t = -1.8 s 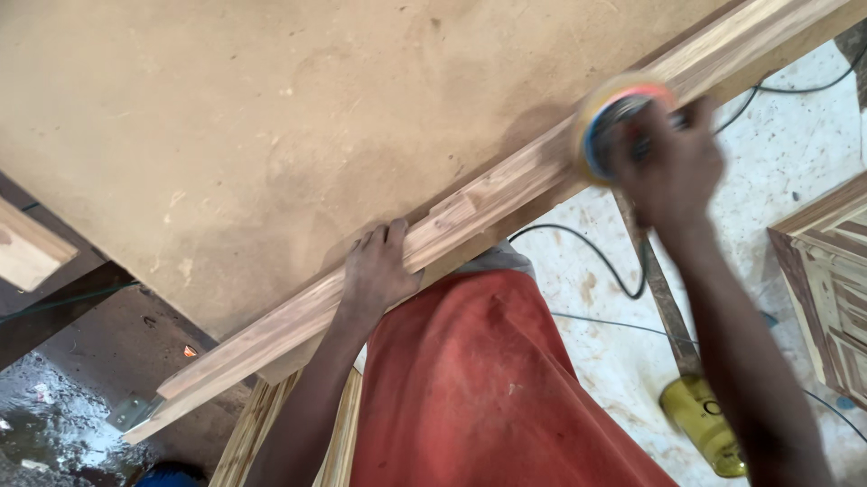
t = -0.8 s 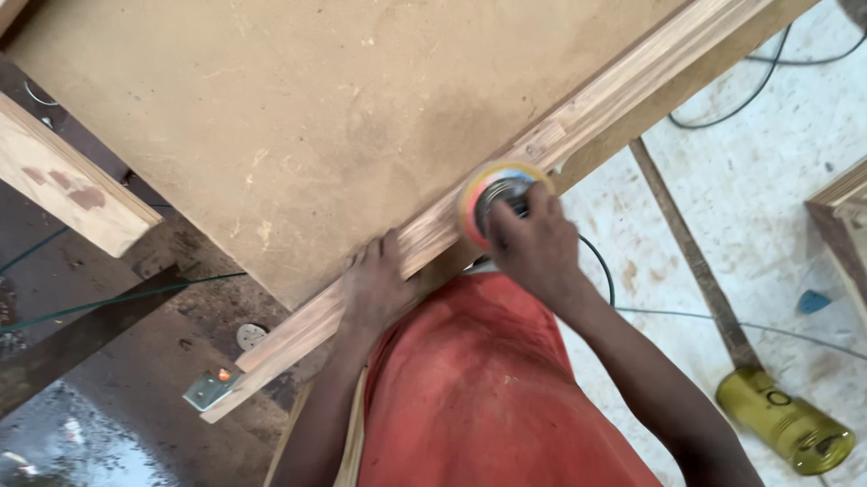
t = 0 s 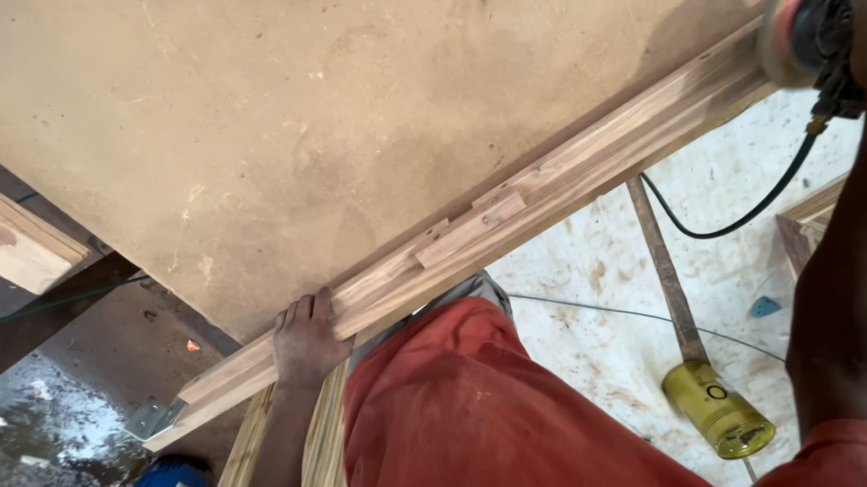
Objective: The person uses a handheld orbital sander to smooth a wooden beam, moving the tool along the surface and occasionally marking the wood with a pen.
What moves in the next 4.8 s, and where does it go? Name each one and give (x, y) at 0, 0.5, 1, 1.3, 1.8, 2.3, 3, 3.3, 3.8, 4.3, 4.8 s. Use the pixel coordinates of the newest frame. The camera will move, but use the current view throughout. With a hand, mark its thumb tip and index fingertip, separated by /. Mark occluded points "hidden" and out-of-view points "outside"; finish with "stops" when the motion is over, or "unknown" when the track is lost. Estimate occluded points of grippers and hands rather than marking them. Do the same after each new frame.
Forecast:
orbital sander with yellow pad: (816, 38) (513, 228) (263, 385) (384, 307) (481, 237) (165, 426) (266, 390) (122, 462) (112, 468) (133, 458) (179, 434)
left hand: (345, 328)/(325, 286) (353, 337)/(320, 292) (129, 397)/(106, 395) (130, 396)/(151, 393) (115, 382)/(150, 381) (120, 374)/(152, 387) (121, 375)/(148, 388) (125, 375)/(161, 385) (114, 377)/(150, 389) (129, 368)/(160, 383) (117, 371)/(153, 384)
right hand: (800, 59)/(818, 48) (511, 222)/(530, 215) (260, 409)/(249, 402) (376, 310)/(388, 303) (499, 242)/(505, 235) (170, 442)/(158, 440) (245, 372)/(254, 367) (128, 469)/(121, 468) (118, 476)/(116, 475) (137, 461)/(134, 461) (178, 435)/(181, 433)

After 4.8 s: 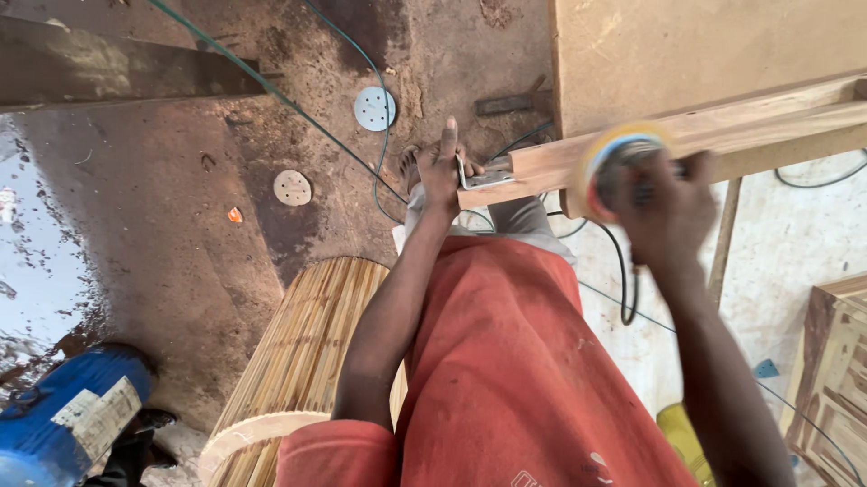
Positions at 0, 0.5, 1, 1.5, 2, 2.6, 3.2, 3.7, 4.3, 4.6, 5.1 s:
orbital sander with yellow pad: (627, 173) (521, 183) (615, 162) (538, 179) (535, 173) (766, 118) (668, 137) (807, 120) outside outside outside
left hand: (448, 123)/(459, 161) (449, 126)/(458, 163) (451, 124)/(463, 160) (451, 127)/(458, 165) (456, 122)/(465, 155) (454, 120)/(465, 155) (442, 132)/(453, 153) (463, 124)/(461, 134) (620, 195)/(655, 161) (708, 178)/(764, 150) (712, 176)/(756, 149)
right hand: (623, 175)/(639, 170) (510, 200)/(514, 192) (603, 167)/(622, 158) (529, 198)/(534, 194) (520, 206)/(518, 186) (788, 116)/(801, 117) (645, 157)/(661, 145) (790, 116)/(815, 107) outside outside outside

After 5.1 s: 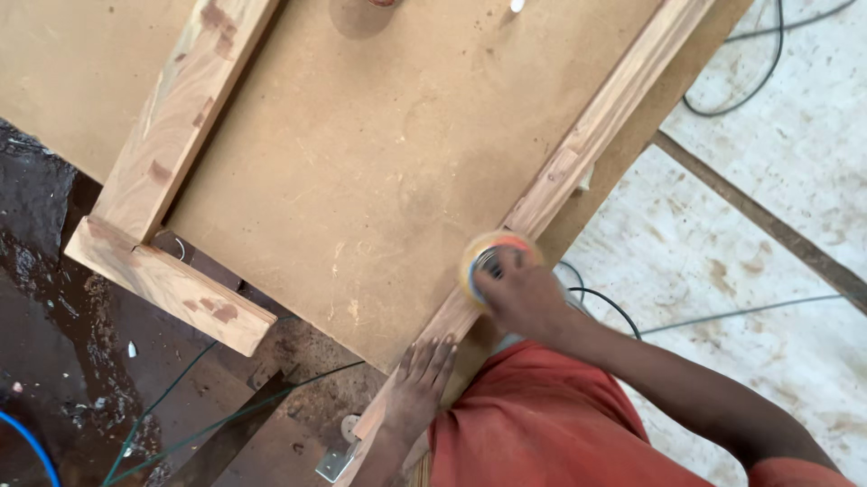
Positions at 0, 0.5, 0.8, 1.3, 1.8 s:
orbital sander with yellow pad: (499, 266) (606, 162) (709, 68) (643, 144) (761, 34)
left hand: (437, 382)/(450, 344) (498, 333)/(518, 296) (564, 268)/(583, 231) (542, 276)/(564, 236) (573, 257)/(596, 216)
right hand: (480, 296)/(482, 274) (585, 189)/(599, 174) (711, 72)/(730, 63) (620, 168)/(630, 149) (746, 43)/(766, 30)

